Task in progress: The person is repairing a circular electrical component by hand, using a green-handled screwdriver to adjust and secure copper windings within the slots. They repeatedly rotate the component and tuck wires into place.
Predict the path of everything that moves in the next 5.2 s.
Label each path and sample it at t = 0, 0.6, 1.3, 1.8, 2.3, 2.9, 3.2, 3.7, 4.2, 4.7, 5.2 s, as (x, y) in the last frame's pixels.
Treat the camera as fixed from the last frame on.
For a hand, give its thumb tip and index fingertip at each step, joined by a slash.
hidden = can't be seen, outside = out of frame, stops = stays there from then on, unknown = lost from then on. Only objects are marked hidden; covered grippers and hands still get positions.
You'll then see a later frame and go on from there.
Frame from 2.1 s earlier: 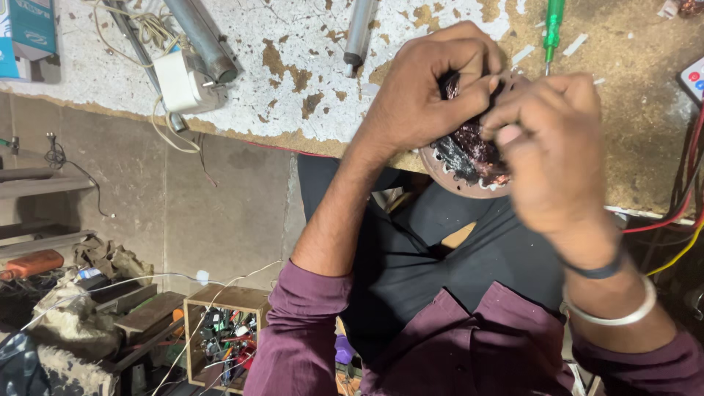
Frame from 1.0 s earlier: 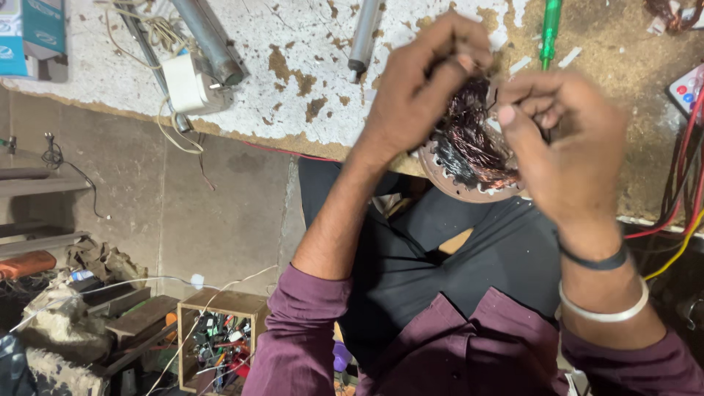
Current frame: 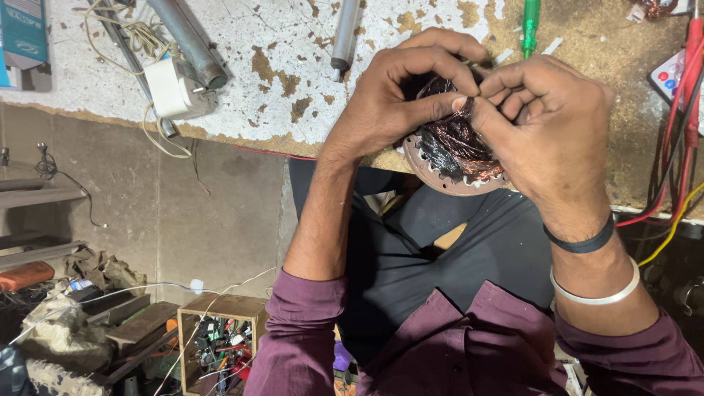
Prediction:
left hand: (464, 110)/(469, 93) (468, 98)/(468, 88) (458, 83)/(463, 68) (455, 79)/(473, 68) (449, 78)/(469, 66) (451, 61)/(466, 46) (457, 62)/(472, 47) (444, 70)/(455, 56) (456, 83)/(467, 64) (457, 84)/(465, 70) (459, 85)/(467, 71)
right hand: (478, 97)/(482, 84) (481, 99)/(490, 99) (473, 114)/(489, 87) (483, 101)/(494, 96) (535, 108)/(506, 104) (493, 118)/(503, 70) (450, 183)/(460, 65) (436, 142)/(459, 94) (474, 99)/(500, 39) (476, 82)/(508, 54) (486, 84)/(527, 53)

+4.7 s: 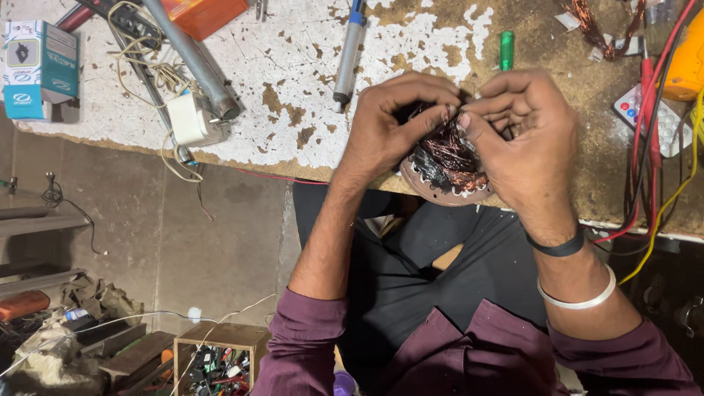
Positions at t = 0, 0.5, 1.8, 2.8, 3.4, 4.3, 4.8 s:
left hand: (446, 112)/(452, 100) (447, 113)/(454, 102) (445, 110)/(451, 98) (458, 121)/(457, 109) (454, 110)/(453, 101) (447, 101)/(448, 91) (447, 103)/(445, 97)
right hand: (462, 111)/(487, 88) (471, 112)/(503, 87) (518, 133)/(492, 154) (477, 132)/(472, 118) (478, 141)/(468, 121) (492, 142)/(478, 158) (514, 149)/(462, 152)

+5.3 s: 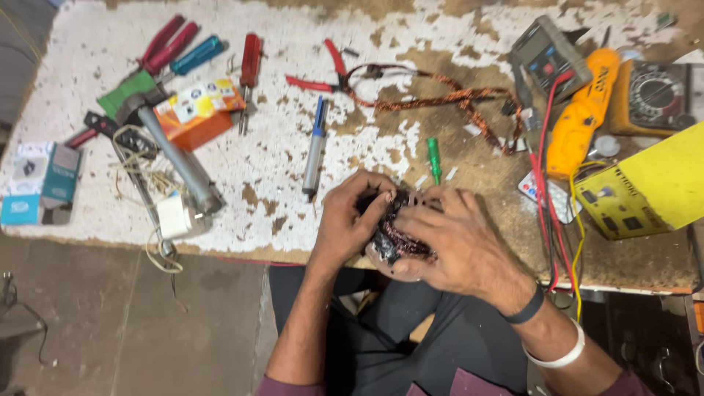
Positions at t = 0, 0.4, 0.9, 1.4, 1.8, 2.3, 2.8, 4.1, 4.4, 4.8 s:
left hand: (387, 196)/(389, 190) (391, 198)/(393, 191) (393, 197)/(394, 192) (392, 196)/(392, 190) (393, 197)/(394, 192) (393, 198)/(394, 191) (393, 196)/(396, 189) (402, 211)/(397, 202) stops
right hand: (398, 270)/(399, 223) (390, 296)/(405, 224) (382, 286)/(403, 237) (393, 299)/(403, 228) (388, 294)/(406, 230) (384, 288)/(407, 232) (390, 279)/(411, 241) (409, 213)/(410, 202) (408, 212)/(410, 202) (405, 217)/(410, 208)

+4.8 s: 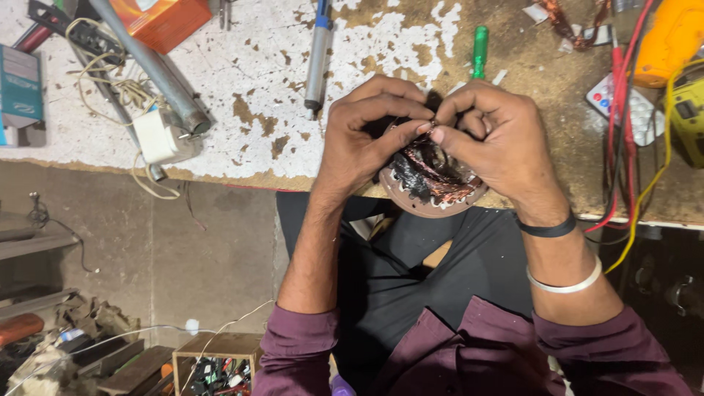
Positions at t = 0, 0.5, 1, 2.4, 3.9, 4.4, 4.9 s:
left hand: (424, 130)/(427, 111) (430, 131)/(432, 114) (424, 124)/(422, 112) (414, 109)/(414, 102) (424, 123)/(422, 114) (423, 121)/(420, 112) (402, 110)/(416, 78)
right hand: (434, 134)/(441, 123) (434, 132)/(443, 120) (444, 125)/(449, 119) (469, 150)/(451, 150) (427, 204)/(441, 146) (426, 198)/(442, 155) (394, 213)/(434, 165)

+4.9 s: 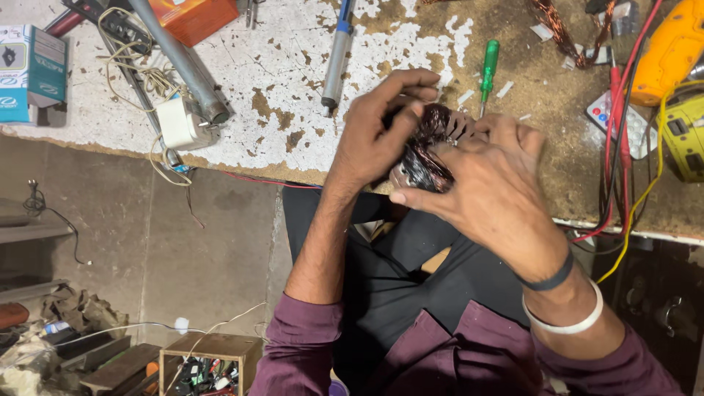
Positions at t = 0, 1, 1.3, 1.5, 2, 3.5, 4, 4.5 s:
circular motor stator with copper windings: (442, 157) (465, 93) (462, 91) (460, 93) (460, 94) (483, 105) (485, 125) (481, 123)
left hand: (419, 106)/(435, 77) (441, 150)/(434, 82) (435, 145)/(421, 72) (432, 147)/(426, 88) (430, 145)/(420, 88) (498, 115)/(497, 108) (504, 124)/(491, 128) (497, 131)/(473, 147)
right hand: (403, 204)/(444, 163) (438, 152)/(452, 109) (441, 128)/(443, 114) (438, 111)/(440, 106) (452, 112)/(455, 105) (557, 121)/(524, 97) (497, 151)/(531, 95) (497, 157)/(526, 107)

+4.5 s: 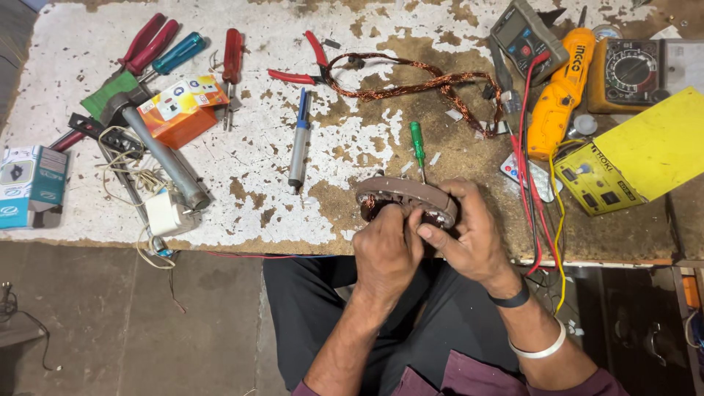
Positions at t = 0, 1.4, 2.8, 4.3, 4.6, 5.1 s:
circular motor stator with copper windings: (406, 205) (390, 191) (398, 189) (372, 227) (363, 225) (379, 219)
left hand: (418, 210)/(403, 224) (363, 228)/(354, 184) (385, 223)/(369, 184) (378, 215)/(363, 167) (371, 203)/(342, 174) (381, 203)/(373, 177)
right hand: (423, 229)/(438, 189) (443, 224)/(450, 211) (386, 198)/(397, 206) (393, 210)/(386, 195) (376, 208)/(384, 199) (389, 196)/(396, 185)

